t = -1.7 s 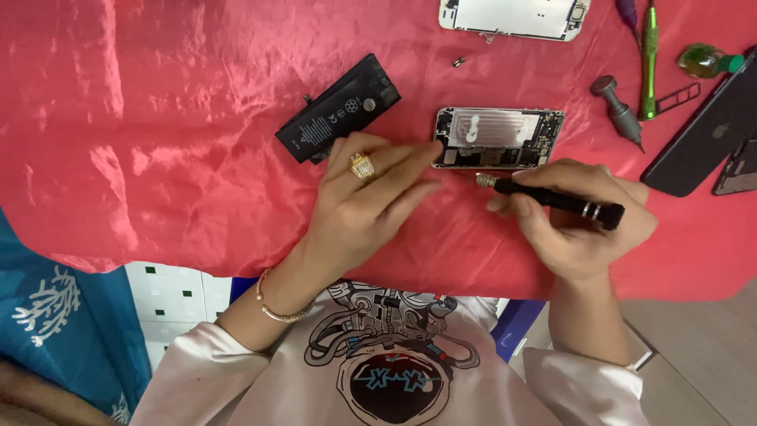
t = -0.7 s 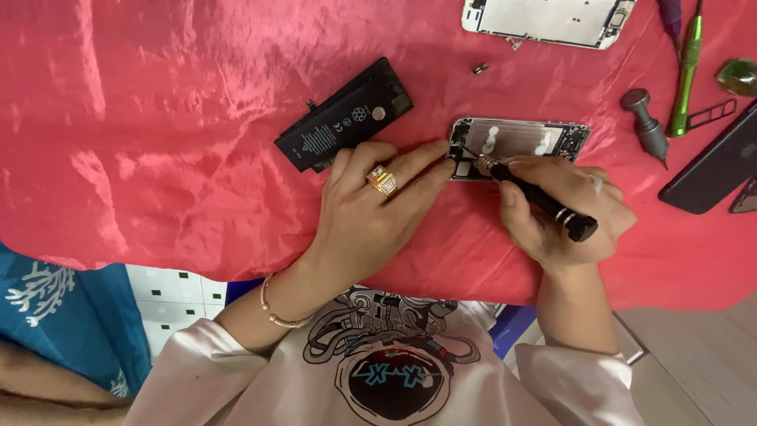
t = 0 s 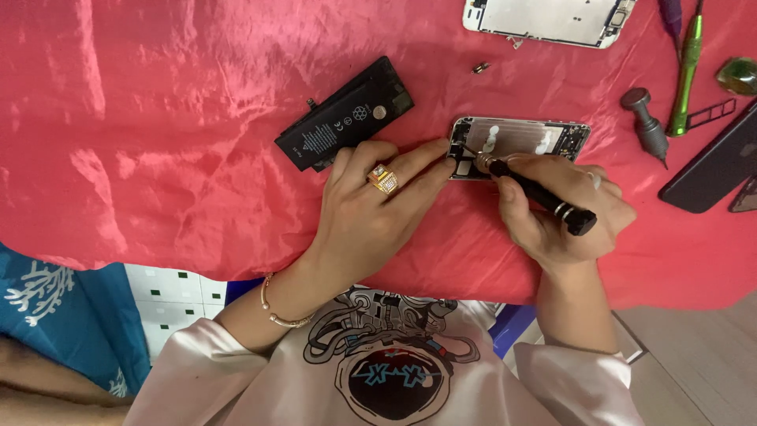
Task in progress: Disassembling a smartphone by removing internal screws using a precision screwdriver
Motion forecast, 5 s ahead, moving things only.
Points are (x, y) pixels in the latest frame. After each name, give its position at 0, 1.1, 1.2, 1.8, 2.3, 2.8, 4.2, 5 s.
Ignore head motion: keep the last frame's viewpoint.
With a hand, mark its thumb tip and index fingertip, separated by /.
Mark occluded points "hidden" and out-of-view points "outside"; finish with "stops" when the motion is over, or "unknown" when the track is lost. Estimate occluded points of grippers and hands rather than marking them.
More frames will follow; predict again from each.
black precision screwdriver: (532, 189) (516, 188) (508, 188) (511, 177) (486, 187) (457, 169) (469, 171) (470, 171)
left hand: (439, 170)/(452, 163) (429, 173)/(445, 167) (429, 173)/(442, 166) (461, 170)/(475, 150) (466, 172)/(458, 140) (432, 179)/(440, 123) (401, 157)/(422, 126) (434, 169)/(427, 125)
right hand: (506, 173)/(527, 169) (483, 164)/(509, 160) (475, 169)/(506, 161) (467, 161)/(497, 157) (498, 196)/(512, 177) (483, 170)/(481, 161) (461, 170)/(493, 158) (472, 172)/(483, 150)

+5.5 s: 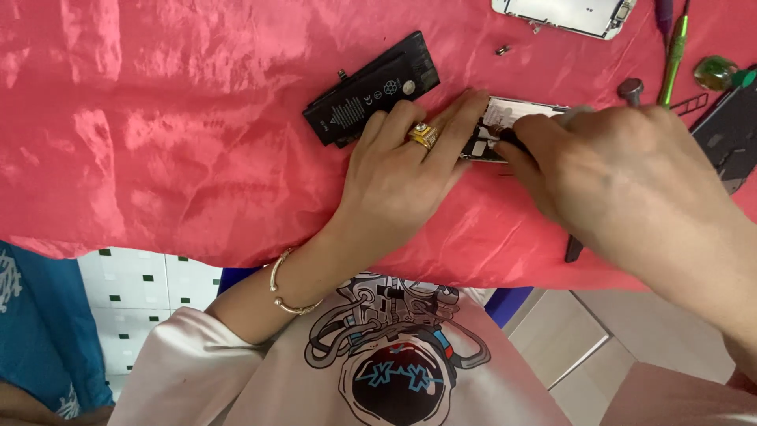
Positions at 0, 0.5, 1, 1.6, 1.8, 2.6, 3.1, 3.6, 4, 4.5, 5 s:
black precision screwdriver: (518, 142) (580, 159) (607, 176) (586, 170) (572, 168) (579, 142) (593, 165) (562, 164) (562, 165) (523, 165) (510, 152)
left hand: (478, 142)/(479, 96) (483, 143)/(491, 94) (496, 147)/(502, 93) (490, 146)/(499, 96) (492, 147)/(495, 93) (488, 145)/(499, 97) (492, 147)/(499, 91) (482, 139)/(500, 96) (487, 136)/(499, 94) (495, 139)/(500, 95) (499, 149)/(493, 95)
right hand: (510, 142)/(569, 160) (568, 162)/(567, 133) (586, 179)/(591, 161) (564, 173)/(568, 151) (552, 173)/(554, 150) (571, 140)/(560, 119) (559, 160)/(565, 145) (540, 164)/(547, 143) (541, 163)/(546, 144) (523, 167)/(540, 153) (529, 168)/(519, 131)

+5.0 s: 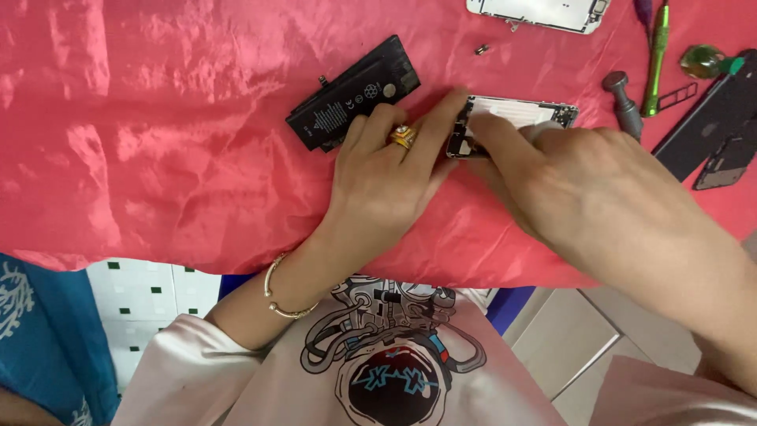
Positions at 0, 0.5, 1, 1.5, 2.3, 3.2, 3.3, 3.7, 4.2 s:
black precision screwdriver: (479, 149) (487, 151) (494, 149) (491, 150) (511, 150) (543, 159) (554, 159) (543, 158) (543, 159)
left hand: (470, 147)/(459, 94) (461, 145)/(461, 91) (462, 146)/(460, 91) (454, 153)/(457, 91) (455, 149)/(460, 92) (458, 156)/(463, 92) stops
right hand: (498, 163)/(487, 127) (497, 168)/(486, 135) (503, 165)/(481, 109) (477, 180)/(476, 113) (481, 147)/(488, 98) (519, 156)/(515, 146) (529, 159)/(532, 148) (520, 157)/(518, 142) (522, 157)/(521, 149)

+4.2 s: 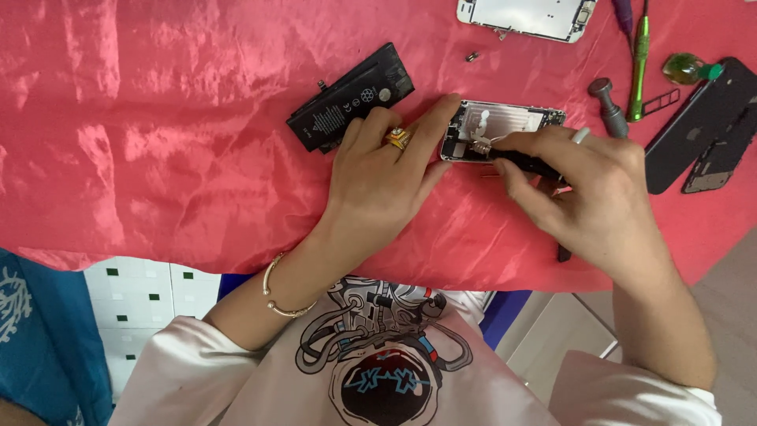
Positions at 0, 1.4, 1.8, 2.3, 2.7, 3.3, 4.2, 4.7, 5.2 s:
black precision screwdriver: (524, 161) (505, 167) (504, 161) (501, 153) (503, 156) (528, 169) (573, 187) (640, 144) (650, 122)
left hand: (448, 157)/(453, 102) (456, 160)/(458, 99) (451, 164)/(458, 104) (450, 165)/(466, 98) (453, 162)/(467, 97) (459, 163)/(465, 101) (488, 159)/(489, 146) (520, 26)/(529, 23) outside
right hand: (505, 160)/(504, 152) (494, 179)/(496, 154) (489, 155)/(519, 180) (498, 162)/(484, 135) (491, 158)/(485, 136) (511, 171)/(508, 153) (543, 190)/(551, 170) (606, 147)/(621, 124) (615, 123)/(631, 98)

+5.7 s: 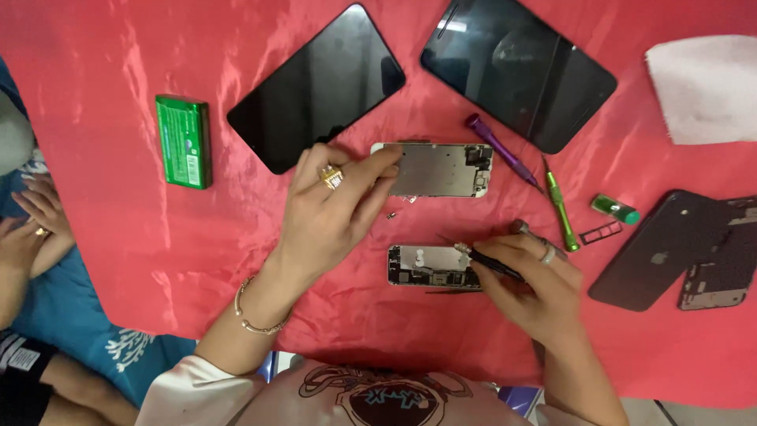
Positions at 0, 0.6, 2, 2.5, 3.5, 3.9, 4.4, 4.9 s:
black precision screwdriver: (492, 263) (494, 260) (496, 254) (447, 230) (453, 302) (462, 355) (447, 377) (450, 360)
left hand: (390, 174)/(400, 150) (388, 167)/(387, 145) (359, 175)/(354, 164) (370, 186)/(364, 153) (383, 275)/(391, 262) (394, 332)/(395, 325) (386, 367)/(387, 359) (389, 355)/(390, 352)
right hand: (474, 259)/(475, 249) (474, 255)/(485, 245) (491, 253)/(499, 242) (452, 235)/(446, 212) (458, 311)/(455, 283) (469, 364)/(460, 332) (453, 384)/(443, 357) (456, 358)/(438, 344)

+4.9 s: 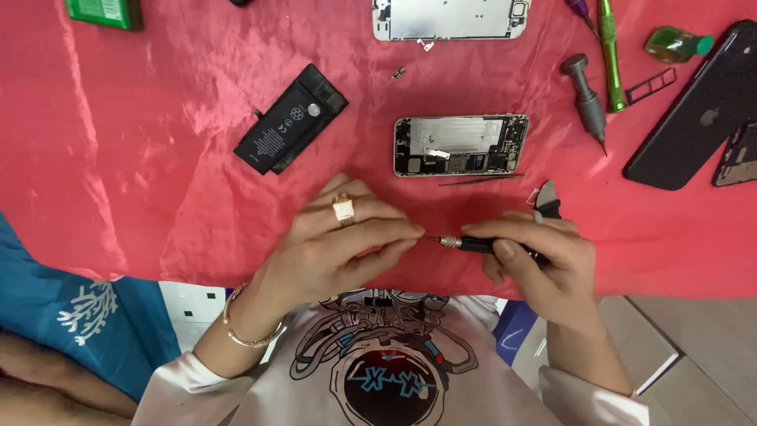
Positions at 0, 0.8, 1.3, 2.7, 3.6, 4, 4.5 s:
black precision screwdriver: (487, 245) (469, 252) (461, 241) (451, 195) (440, 198) (443, 213) (448, 215)
left hand: (416, 240)/(419, 232) (406, 256)/(408, 246) (392, 239)/(386, 230) (381, 170)/(378, 140) (373, 174)/(374, 154) (366, 178)/(373, 173) (374, 187)/(375, 177)
right hand: (498, 239)/(469, 232) (472, 243)/(451, 256) (460, 248)/(443, 236) (439, 189)/(438, 180) (427, 191)/(428, 184) (427, 205)/(431, 197) (431, 205)/(432, 199)

